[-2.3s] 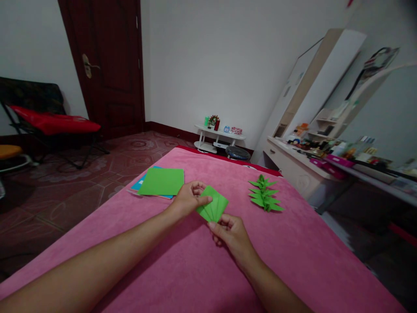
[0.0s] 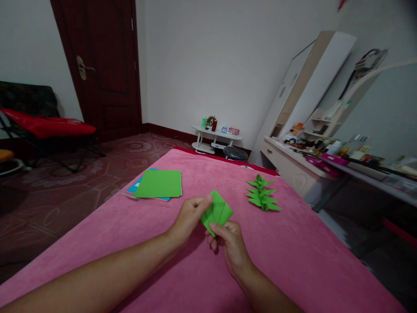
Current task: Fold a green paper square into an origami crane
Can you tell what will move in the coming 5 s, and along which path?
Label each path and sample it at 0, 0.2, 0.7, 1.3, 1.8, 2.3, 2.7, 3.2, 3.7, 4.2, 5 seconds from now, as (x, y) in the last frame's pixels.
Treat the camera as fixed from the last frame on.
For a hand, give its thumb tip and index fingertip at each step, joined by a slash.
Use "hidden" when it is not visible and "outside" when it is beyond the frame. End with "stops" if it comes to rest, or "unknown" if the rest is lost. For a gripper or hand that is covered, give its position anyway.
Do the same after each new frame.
folded green origami paper: (217, 213) (213, 213) (220, 206) (216, 206) (220, 213) (221, 214) (221, 216) (218, 220) (217, 226) (215, 220) (214, 221)
left hand: (216, 204)/(213, 215) (223, 215)/(214, 215) (218, 208)/(218, 220) (220, 211)/(218, 216) (224, 219)/(223, 223) (225, 220)/(223, 224) (225, 221)/(225, 224) (220, 213)/(219, 217) (220, 216)/(213, 221) (216, 208)/(211, 215) (217, 207)/(215, 220)
right hand: (211, 223)/(206, 234) (208, 226)/(204, 237) (216, 218)/(212, 230) (231, 205)/(230, 196) (234, 204)/(229, 199) (228, 205)/(228, 211) (224, 210)/(232, 198) (220, 215)/(230, 199) (219, 218)/(228, 200) (221, 214)/(224, 213) (220, 213)/(222, 217)

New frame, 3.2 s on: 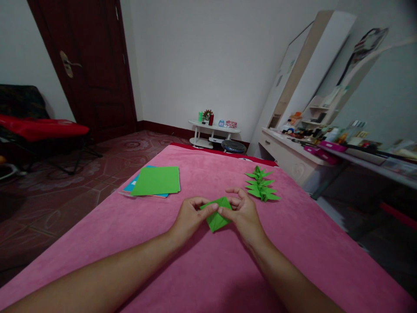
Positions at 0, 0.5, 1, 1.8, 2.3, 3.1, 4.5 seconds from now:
folded green origami paper: (217, 213) (215, 219) (214, 213) (212, 215) (216, 204) (217, 212) (215, 219)
left hand: (218, 206)/(217, 210) (218, 209)/(212, 214) (214, 202)/(209, 209) (215, 201)/(214, 214) (219, 209)/(217, 212) (223, 216)/(218, 219) (216, 207)/(214, 217)
right hand: (218, 208)/(228, 192) (218, 211)/(227, 193) (220, 207)/(223, 206) (218, 206)/(221, 210) (224, 203)/(224, 199) (223, 203)/(221, 203) (220, 208)/(212, 205)

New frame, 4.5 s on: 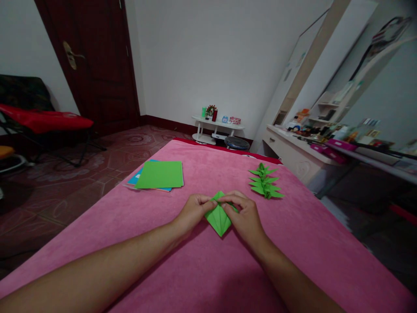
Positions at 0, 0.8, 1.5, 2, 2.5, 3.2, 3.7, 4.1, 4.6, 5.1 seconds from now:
left hand: (220, 203)/(218, 212) (214, 204)/(213, 208) (217, 203)/(214, 212) (218, 208)/(218, 212) (216, 206)/(221, 207) (218, 207)/(222, 210) (221, 207)/(224, 207) (218, 204)/(221, 207) (219, 205)/(222, 208) (221, 210)/(219, 199)
right hand: (225, 203)/(216, 200) (227, 206)/(214, 204) (227, 207)/(215, 205) (227, 207)/(214, 205) (228, 205)/(227, 193) (222, 205)/(224, 209) (219, 209)/(221, 208) (221, 204)/(222, 208) (219, 208)/(226, 212) (224, 203)/(227, 213)

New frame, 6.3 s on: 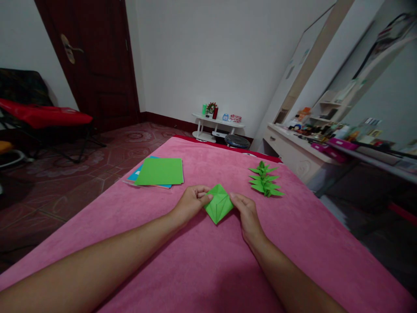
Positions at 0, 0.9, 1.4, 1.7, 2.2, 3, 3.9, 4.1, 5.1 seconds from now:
folded green origami paper: (218, 203) (220, 200) (224, 210) (228, 203) (225, 202) (225, 201) (223, 194) stops
left hand: (218, 196)/(217, 196) (220, 205)/(215, 185) (223, 213)/(221, 193) (227, 216)/(226, 199) (221, 201)/(217, 193) (222, 203)/(221, 197) stops
right hand: (230, 195)/(225, 202) (224, 201)/(224, 194) (231, 194)/(230, 204) (238, 191)/(236, 202) (230, 196)/(228, 195) (224, 200)/(226, 194) (233, 196)/(235, 189) (227, 198)/(231, 189) (227, 196)/(230, 190)

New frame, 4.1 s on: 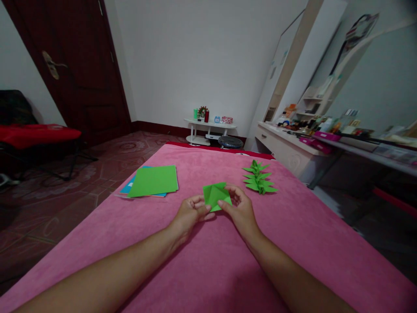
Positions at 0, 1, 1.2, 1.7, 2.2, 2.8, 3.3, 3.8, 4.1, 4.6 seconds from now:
left hand: (215, 206)/(214, 197) (216, 207)/(215, 199) (216, 207)/(215, 199) (216, 208)/(214, 198) (213, 204)/(216, 201) (208, 207)/(215, 201) (208, 204)/(214, 202) (206, 203)/(214, 199) (204, 197)/(212, 196) (206, 196)/(215, 199)
right hand: (221, 201)/(224, 191) (221, 199)/(223, 192) (220, 200)/(222, 197) (218, 202)/(218, 196) (216, 204)/(212, 202) stops

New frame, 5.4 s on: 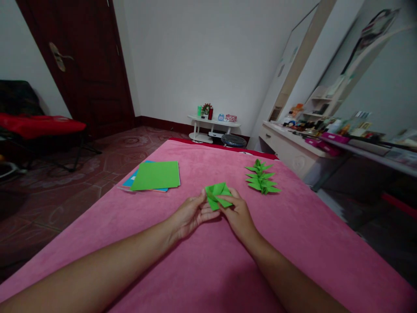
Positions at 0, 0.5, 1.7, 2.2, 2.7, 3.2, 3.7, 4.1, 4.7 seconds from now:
folded green origami paper: (218, 197) (217, 196) (213, 192) (212, 191) (213, 193) (213, 192) (210, 187) (216, 188) (214, 193)
left hand: (208, 192)/(217, 194) (216, 207)/(221, 198) (215, 203)/(216, 196) (213, 202)/(215, 194) (214, 204)/(216, 196) (211, 203)/(215, 195) (210, 198)/(213, 194) (214, 197)/(214, 189) (215, 202)/(217, 197)
right hand: (219, 203)/(212, 196) (219, 202)/(215, 195) (222, 199)/(222, 198) (221, 199)/(217, 197) (220, 200)/(216, 199) (220, 199)/(215, 193) (215, 199)/(219, 199) (215, 199)/(215, 202) (214, 206)/(213, 205)

